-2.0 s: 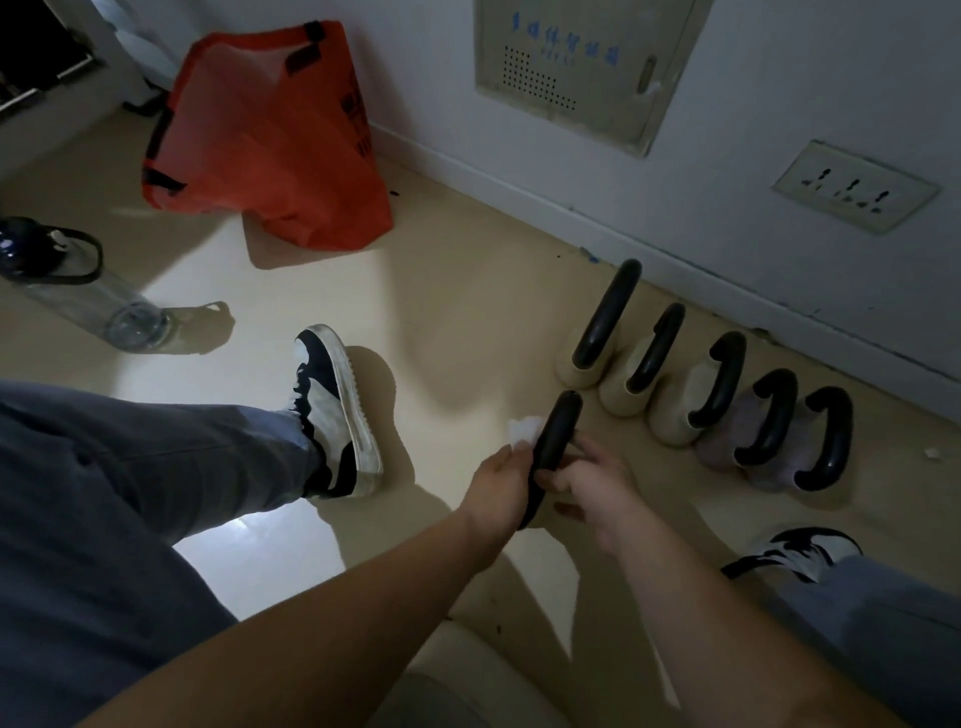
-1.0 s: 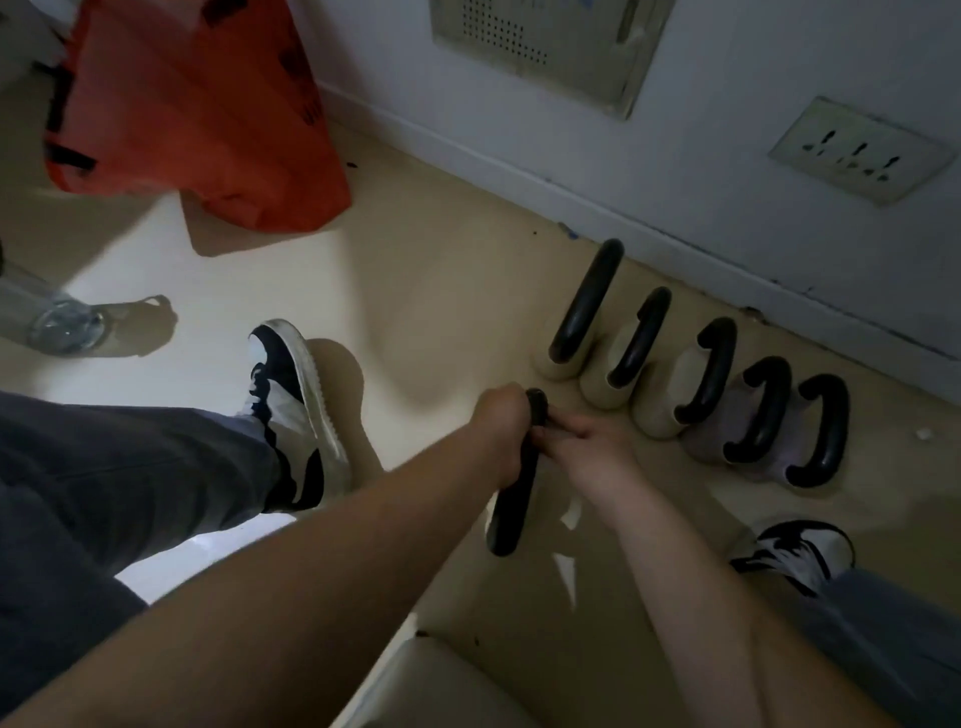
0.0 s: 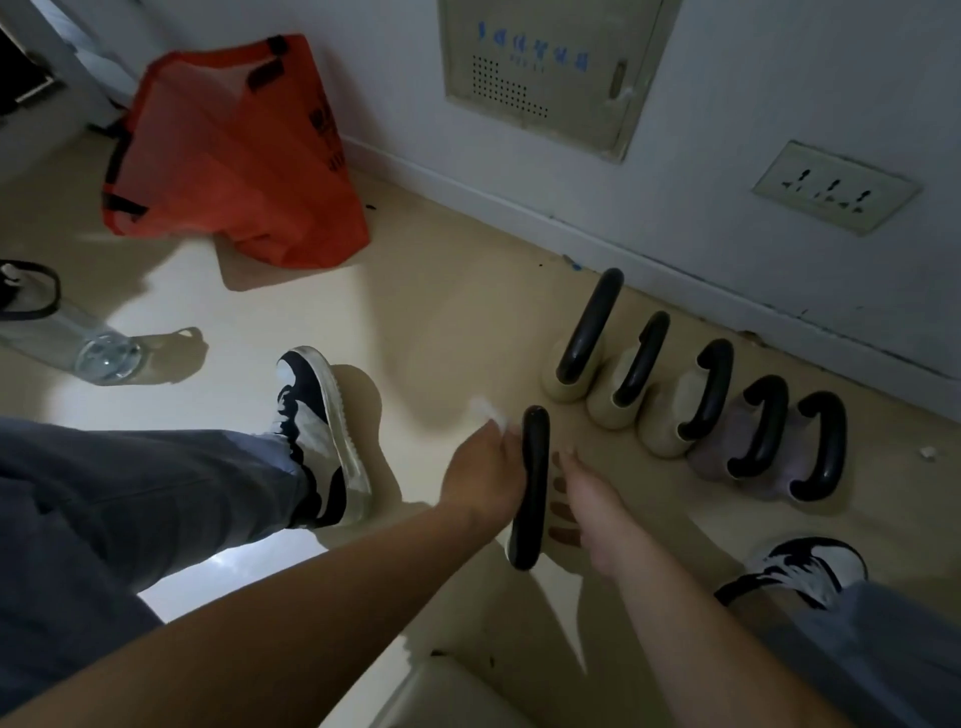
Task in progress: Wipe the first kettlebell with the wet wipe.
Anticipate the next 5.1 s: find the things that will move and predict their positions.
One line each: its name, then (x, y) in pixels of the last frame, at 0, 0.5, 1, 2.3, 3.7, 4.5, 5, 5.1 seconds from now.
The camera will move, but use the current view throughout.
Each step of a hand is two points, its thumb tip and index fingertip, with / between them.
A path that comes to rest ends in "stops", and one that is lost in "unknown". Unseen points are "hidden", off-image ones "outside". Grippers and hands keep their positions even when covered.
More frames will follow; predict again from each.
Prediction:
white wet wipe: (491, 416) (564, 400) (536, 519) (556, 407) (518, 461) (573, 422) (528, 475) (527, 491)
left hand: (514, 421)/(516, 447) (569, 410)/(557, 418) (518, 609)/(519, 586) (552, 392)/(564, 410) (532, 473)/(539, 475) (570, 417)/(556, 419) (535, 573)/(530, 562) (525, 588)/(529, 572)
right hand: (566, 443)/(550, 457) (592, 442)/(557, 457) (584, 459)/(551, 478) (546, 450)/(523, 454) (561, 486)/(533, 513) (582, 462)/(547, 484) (592, 468)/(550, 497) (588, 473)/(547, 503)

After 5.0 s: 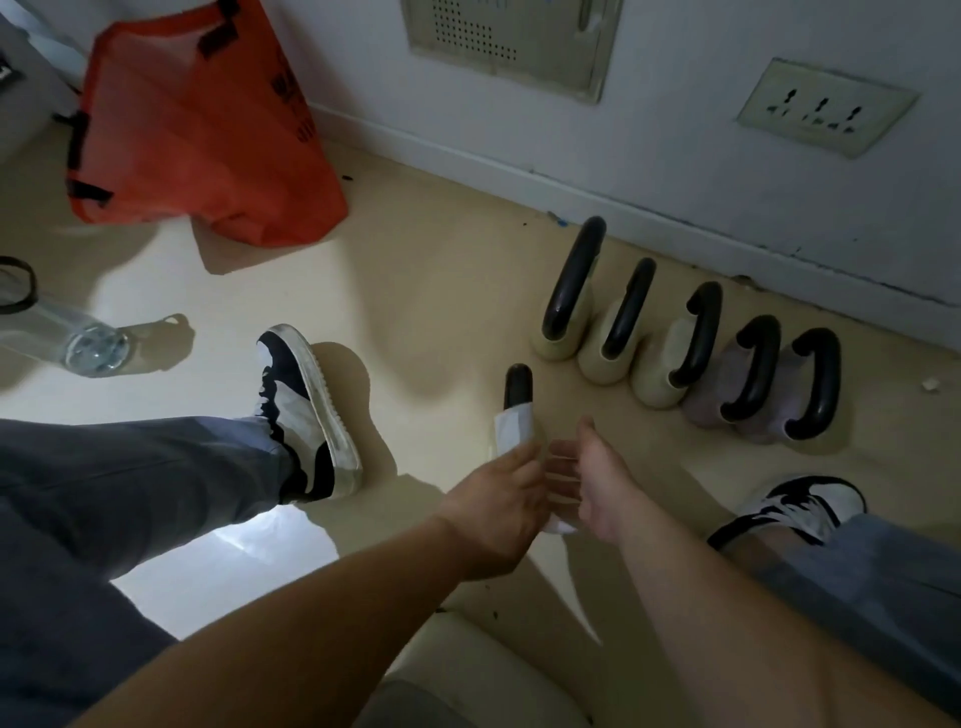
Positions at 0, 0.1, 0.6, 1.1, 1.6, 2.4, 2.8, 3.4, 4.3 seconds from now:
white wet wipe: (515, 431) (515, 446) (442, 434) (537, 468) (478, 338) (514, 498) (514, 534) (513, 338) (557, 438)
left hand: (526, 525)/(521, 515) (517, 540)/(521, 525) (442, 437)/(458, 459) (494, 436)/(523, 466) (498, 332)/(499, 367) (506, 557)/(494, 482) (489, 535)/(494, 526) (507, 338)/(518, 346) (502, 483)/(546, 447)
right hand: (580, 420)/(541, 453) (575, 425)/(538, 458) (566, 427)/(538, 457) (569, 396)/(535, 423) (570, 397)/(533, 419) (567, 395)/(515, 433) (575, 398)/(539, 429) (551, 378)/(532, 389) (570, 393)/(537, 408)

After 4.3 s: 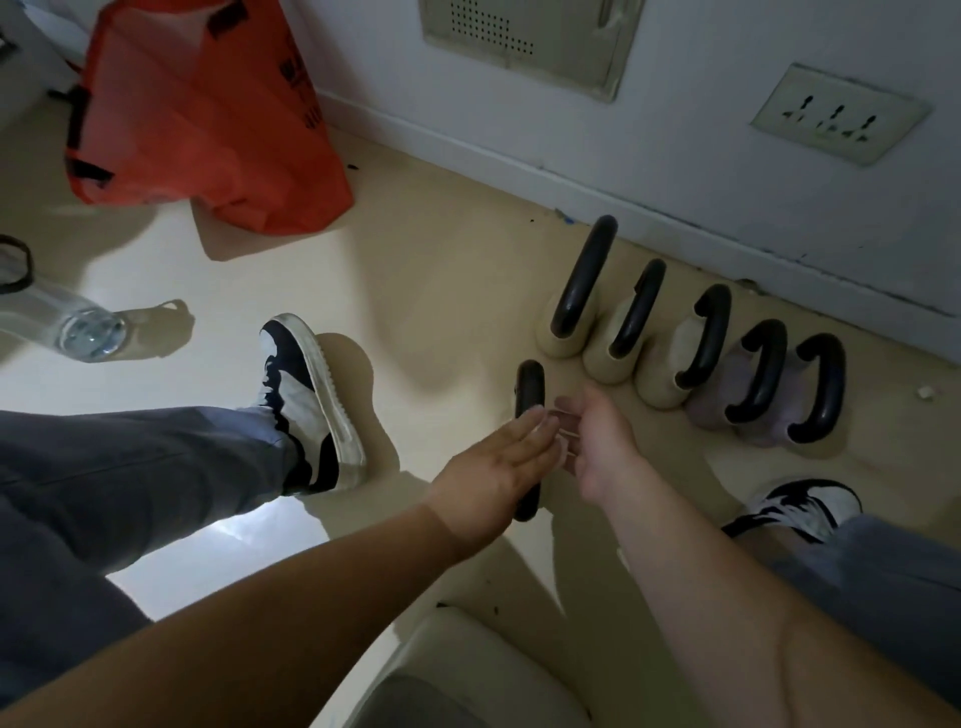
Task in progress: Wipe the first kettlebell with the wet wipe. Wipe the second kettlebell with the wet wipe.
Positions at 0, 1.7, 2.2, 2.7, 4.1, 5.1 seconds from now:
pale green kettlebell with black handle: (527, 428) (512, 410) (490, 312) (475, 238) (472, 251) (472, 251)
cream kettlebell with black handle: (575, 290) (575, 290) (575, 290) (575, 290) (551, 439) (559, 470)
white wet wipe: (568, 435) hidden hidden hidden (505, 431) (597, 416)
left hand: (512, 479)/(557, 444) (511, 398)/(528, 397) unknown
right hand: (582, 390)/(548, 405) (526, 394)/(512, 390) unknown

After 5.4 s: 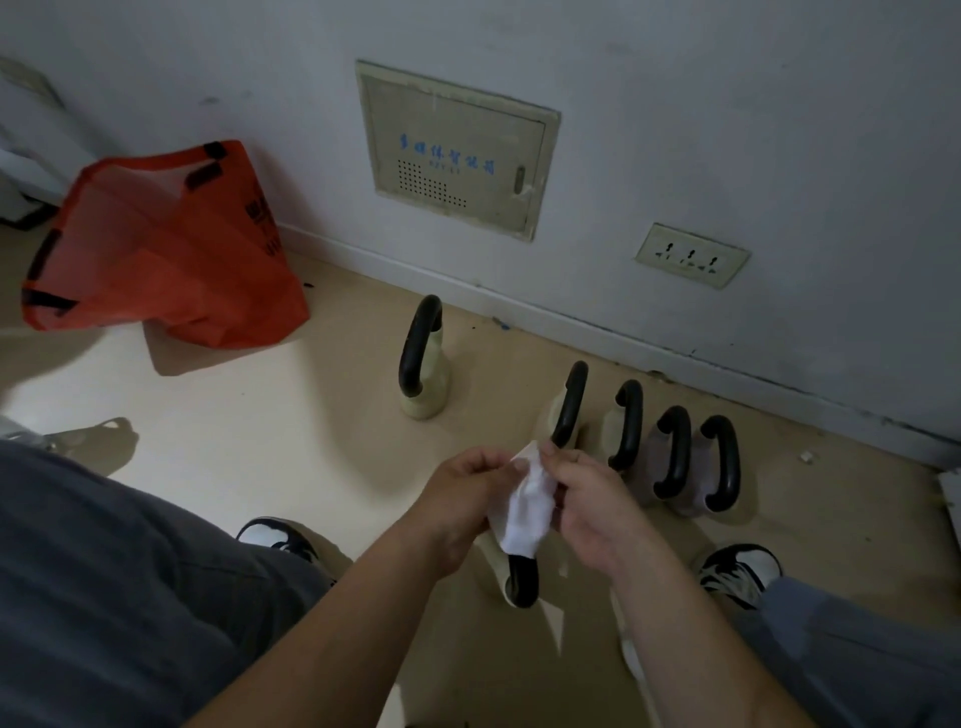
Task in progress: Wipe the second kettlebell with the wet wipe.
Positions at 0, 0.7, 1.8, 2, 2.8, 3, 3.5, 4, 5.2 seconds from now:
cream kettlebell with black handle: (517, 567) (517, 567) (517, 567) (517, 567) (523, 555) (523, 557) (516, 529) (524, 556) (514, 532)
white wet wipe: (524, 503) (529, 491) (507, 495) (505, 496) (502, 455) (520, 469) (511, 476) (505, 473) (521, 468)
left hand: (524, 465)/(524, 469) (493, 444)/(491, 437) (505, 454)/(511, 465) (494, 454)/(510, 479) (519, 486)/(511, 444) (528, 484)/(521, 455) (552, 530)/(538, 537) (534, 534)/(525, 536) (529, 472)/(514, 483)
right hand: (536, 451)/(524, 459) (545, 435)/(520, 463) (518, 482)/(513, 506) (541, 463)/(526, 469) (516, 511)/(502, 489) (525, 535)/(509, 509) (508, 595)/(506, 562) (502, 584)/(501, 557) (496, 580)/(505, 531)

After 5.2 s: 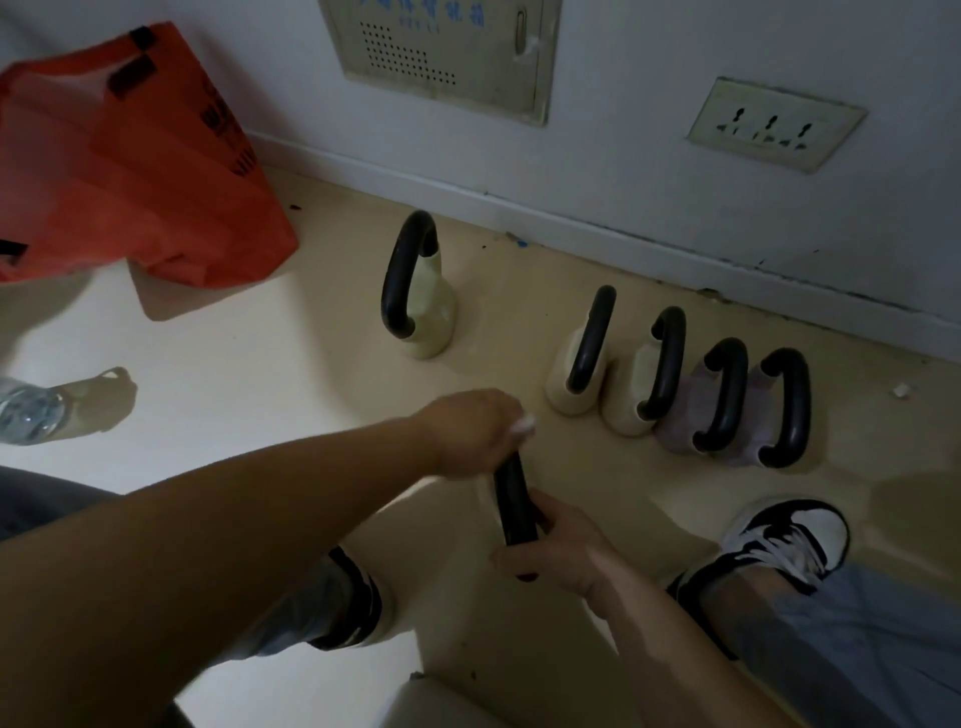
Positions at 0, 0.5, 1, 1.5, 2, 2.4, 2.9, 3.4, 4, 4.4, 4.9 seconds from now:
cream kettlebell with black handle: (512, 500) (512, 507) (502, 494) (489, 496) (494, 503) (495, 500) (514, 496) (513, 456) (499, 530) stops
white wet wipe: (521, 426) (527, 417) (477, 489) (481, 536) (490, 545) (498, 553) (527, 434) (520, 490) (516, 399) stops
left hand: (529, 432)/(514, 442) (534, 417)/(518, 436) (509, 485)/(541, 499) (485, 528)/(508, 523) (499, 538)/(523, 532) (503, 545)/(531, 545) (538, 428)/(507, 398) (530, 513)/(503, 434) (522, 512)/(500, 500) (545, 467)/(527, 464) (534, 475)/(519, 466)
right hand: (485, 560)/(508, 490) (485, 569)/(506, 499) (531, 484)/(503, 502) (500, 476)/(491, 512) (508, 475)/(498, 515) (506, 476)/(501, 511) (518, 502)/(508, 525) (524, 496)/(498, 502) (556, 487)/(520, 500) (552, 479)/(521, 499) (566, 475)/(521, 502)

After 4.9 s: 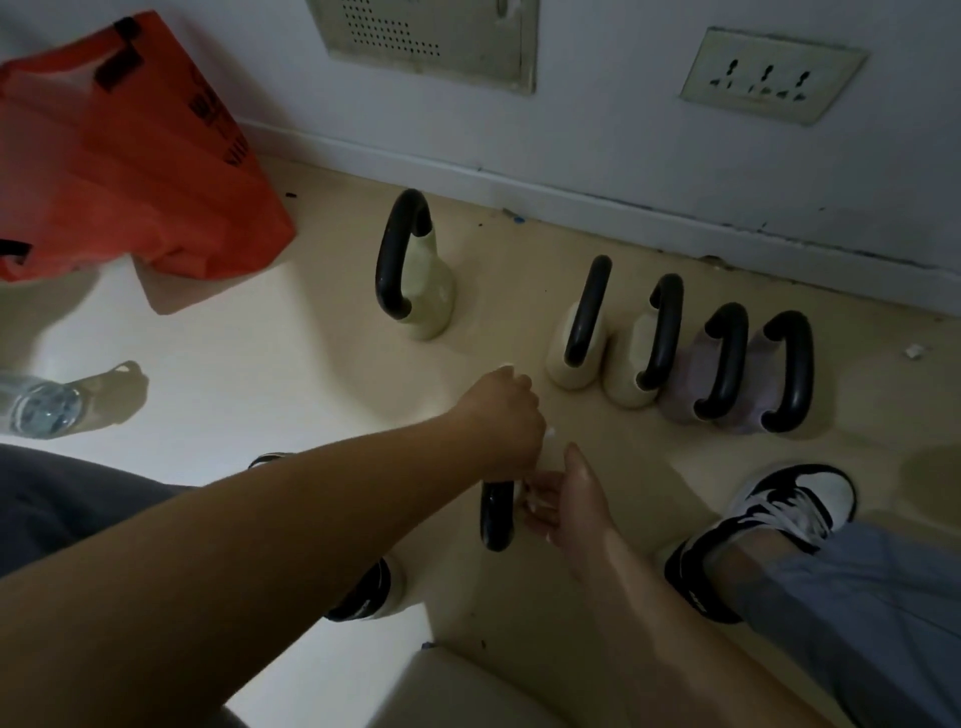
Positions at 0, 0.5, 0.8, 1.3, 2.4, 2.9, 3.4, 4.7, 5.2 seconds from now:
cream kettlebell with black handle: (499, 498) (499, 498) (499, 498) (499, 498) (506, 408) (505, 482) (512, 477) (505, 462) (491, 467)
white wet wipe: (510, 371) (479, 623) (463, 445) (506, 468) (511, 405) (503, 381) (499, 366) (513, 548) hidden
left hand: (531, 449)/(517, 440) (466, 639)/(483, 619) (477, 446)/(480, 482) (498, 416)/(488, 445) (493, 506)/(498, 473) (460, 478)/(487, 451) (462, 480)/(486, 446) (453, 511)/(478, 490) (428, 517)/(445, 515)
right hand: (565, 448)/(523, 476) (538, 481)/(525, 497) (509, 444)/(508, 447) (513, 425)/(515, 465) (497, 412)/(522, 386) (492, 390)/(506, 362) (500, 367)/(500, 358) (521, 464)/(497, 478) unknown

